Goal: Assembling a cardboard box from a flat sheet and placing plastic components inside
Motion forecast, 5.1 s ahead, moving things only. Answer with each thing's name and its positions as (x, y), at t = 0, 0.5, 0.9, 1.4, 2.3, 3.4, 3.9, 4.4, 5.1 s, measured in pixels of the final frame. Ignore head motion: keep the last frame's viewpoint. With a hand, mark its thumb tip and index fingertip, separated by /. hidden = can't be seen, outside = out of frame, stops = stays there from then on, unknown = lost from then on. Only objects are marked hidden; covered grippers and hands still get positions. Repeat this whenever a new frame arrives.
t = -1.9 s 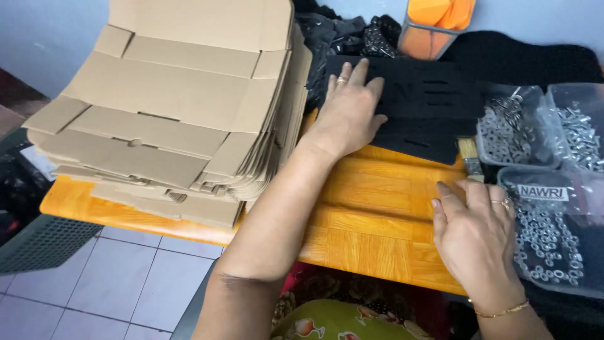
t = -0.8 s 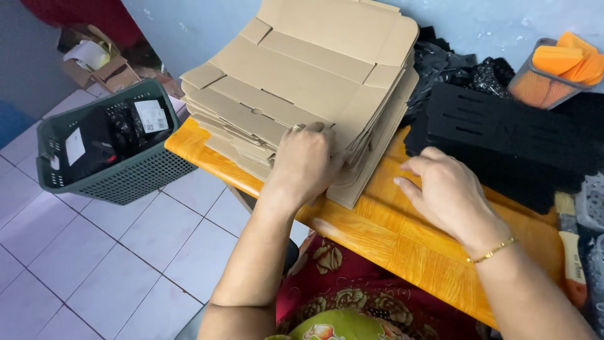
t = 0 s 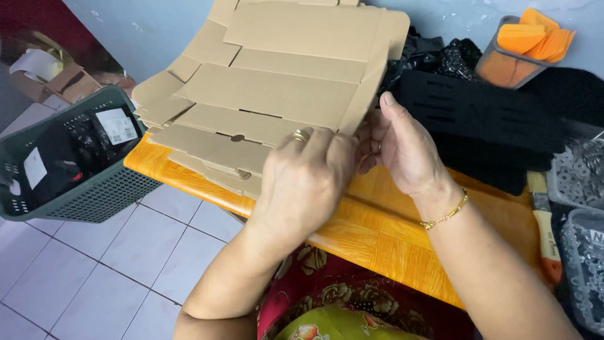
brown die-cut cardboard box sheet: (281, 83) (347, 94) (417, 114) (457, 147) (452, 174) (457, 180) stops
left hand: (344, 148)/(339, 154) (378, 187)/(366, 155) (326, 143)/(302, 105) (345, 140)/(323, 107) (364, 180)/(363, 140) (416, 232)/(398, 229) (410, 270)/(401, 227) (396, 225)/(381, 228) (386, 277)/(406, 260)
right hand: (383, 98)/(352, 131) (436, 153)/(427, 135) (518, 204)/(515, 171) (547, 234)/(551, 210) (523, 246)/(597, 215) (452, 324)/(447, 281) (478, 281)/(478, 269) (493, 264)/(502, 266) (484, 306)/(480, 280)

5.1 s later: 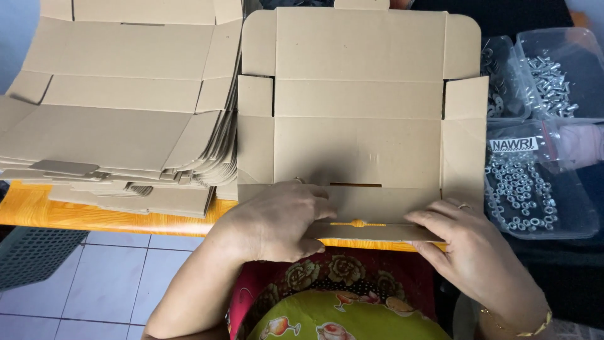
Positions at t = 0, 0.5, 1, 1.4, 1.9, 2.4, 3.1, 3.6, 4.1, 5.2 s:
brown die-cut cardboard box sheet: (358, 129) (358, 132) (359, 129) (354, 119) (356, 116) (368, 122) (365, 126) (362, 131) (360, 133) (367, 134)
left hand: (316, 248)/(334, 222) (310, 236)/(332, 237) (333, 193)/(313, 202) (339, 155)/(321, 155) (330, 164)/(317, 155) (333, 184)/(323, 178) (338, 180)/(346, 172) (332, 207)/(329, 198) (330, 223)/(318, 224) (269, 208)/(259, 139)
right hand: (414, 242)/(406, 218) (463, 268)/(471, 209) (470, 264)/(478, 206) (486, 243)/(486, 215) (491, 230)/(488, 210) (515, 195)/(515, 188) (481, 196)/(464, 170) (510, 223)/(506, 213) (433, 252)/(430, 239) (507, 182)/(517, 169)

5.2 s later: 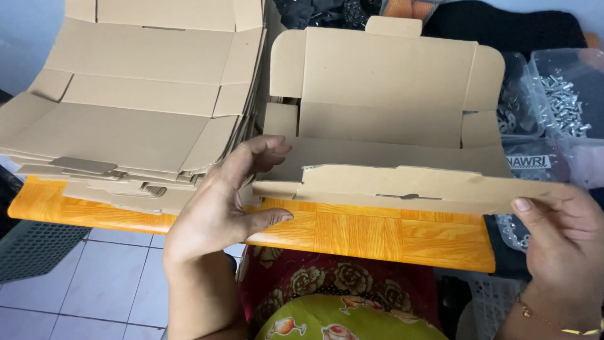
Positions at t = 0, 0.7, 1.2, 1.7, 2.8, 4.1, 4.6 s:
brown die-cut cardboard box sheet: (379, 144) (372, 143) (378, 144) (376, 144) (366, 156) (364, 156) (367, 153)
left hand: (284, 213)/(278, 145) (303, 262)/(322, 208) (305, 166)/(310, 148) (361, 190)/(358, 148) (344, 187)/(346, 173) (353, 137)/(342, 168) (343, 139)/(334, 129)
right hand: (518, 198)/(529, 185) (468, 254)/(448, 241) (456, 250)/(428, 237) (399, 168)/(392, 129) (420, 303)/(391, 213) (441, 210)/(427, 200) (427, 190)/(416, 188)

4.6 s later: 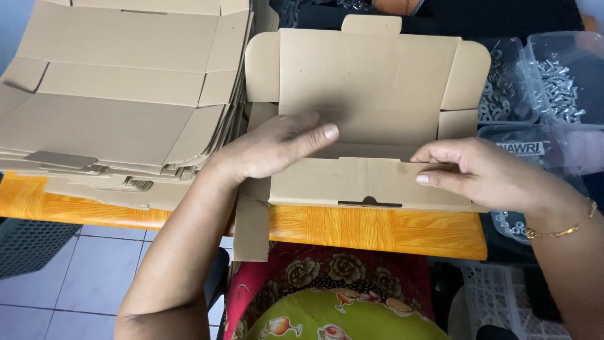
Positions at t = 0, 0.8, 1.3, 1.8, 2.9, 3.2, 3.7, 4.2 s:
left hand: (333, 131)/(325, 119) (340, 210)/(340, 186) (333, 207)/(319, 202) (325, 212)/(323, 201) (312, 212)/(324, 210) (324, 201)/(333, 211) (339, 213)/(347, 192) (335, 213)/(348, 179)
right hand: (420, 181)/(409, 178) (416, 213)/(408, 184) (425, 207)/(451, 215) (421, 223)/(424, 209) (437, 204)/(425, 219) (431, 198)/(428, 218) (410, 232)/(436, 217) (396, 170)/(388, 148)

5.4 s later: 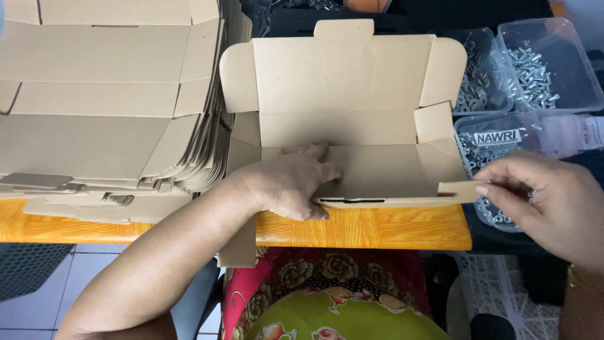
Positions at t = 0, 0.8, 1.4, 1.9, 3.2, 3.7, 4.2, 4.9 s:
brown die-cut cardboard box sheet: (340, 144) (339, 144) (340, 142) (339, 142) (341, 142) (343, 154) (346, 153) (347, 157)
left hand: (325, 218)/(339, 181) (349, 211)/(374, 196) (350, 210)/(374, 198) (362, 209)/(381, 201) (307, 238)/(325, 218) (325, 226)/(328, 222) (320, 176)/(306, 158) (236, 199)/(256, 172)
right hand: (481, 190)/(479, 184) (395, 199)/(402, 201) (458, 197)/(446, 181) (396, 204)/(388, 197) (394, 173)/(383, 160) (359, 153)/(356, 152) (349, 154)/(349, 151) (389, 190)/(360, 161)

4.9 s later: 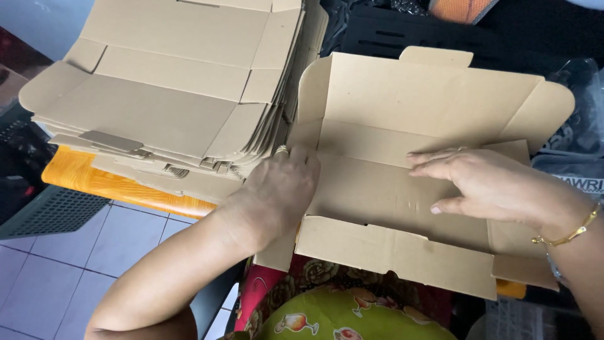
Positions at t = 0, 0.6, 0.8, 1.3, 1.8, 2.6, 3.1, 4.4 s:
brown die-cut cardboard box sheet: (404, 170) (404, 170) (408, 172) (418, 174) (415, 173) (410, 159) (422, 154) (434, 144)
left hand: (282, 190)/(306, 168) (281, 197)/(310, 188) (295, 178)/(309, 188) (274, 220)/(319, 211) (319, 207)/(314, 208) (328, 226)/(317, 235) (342, 217)/(362, 213) (349, 198)/(336, 144)
right hand: (440, 213)/(413, 176) (405, 218)/(416, 172) (368, 304)/(372, 233) (411, 300)/(387, 241) (416, 295)/(396, 234) (423, 266)/(421, 261) (441, 228)/(443, 234) (394, 209)/(384, 173)

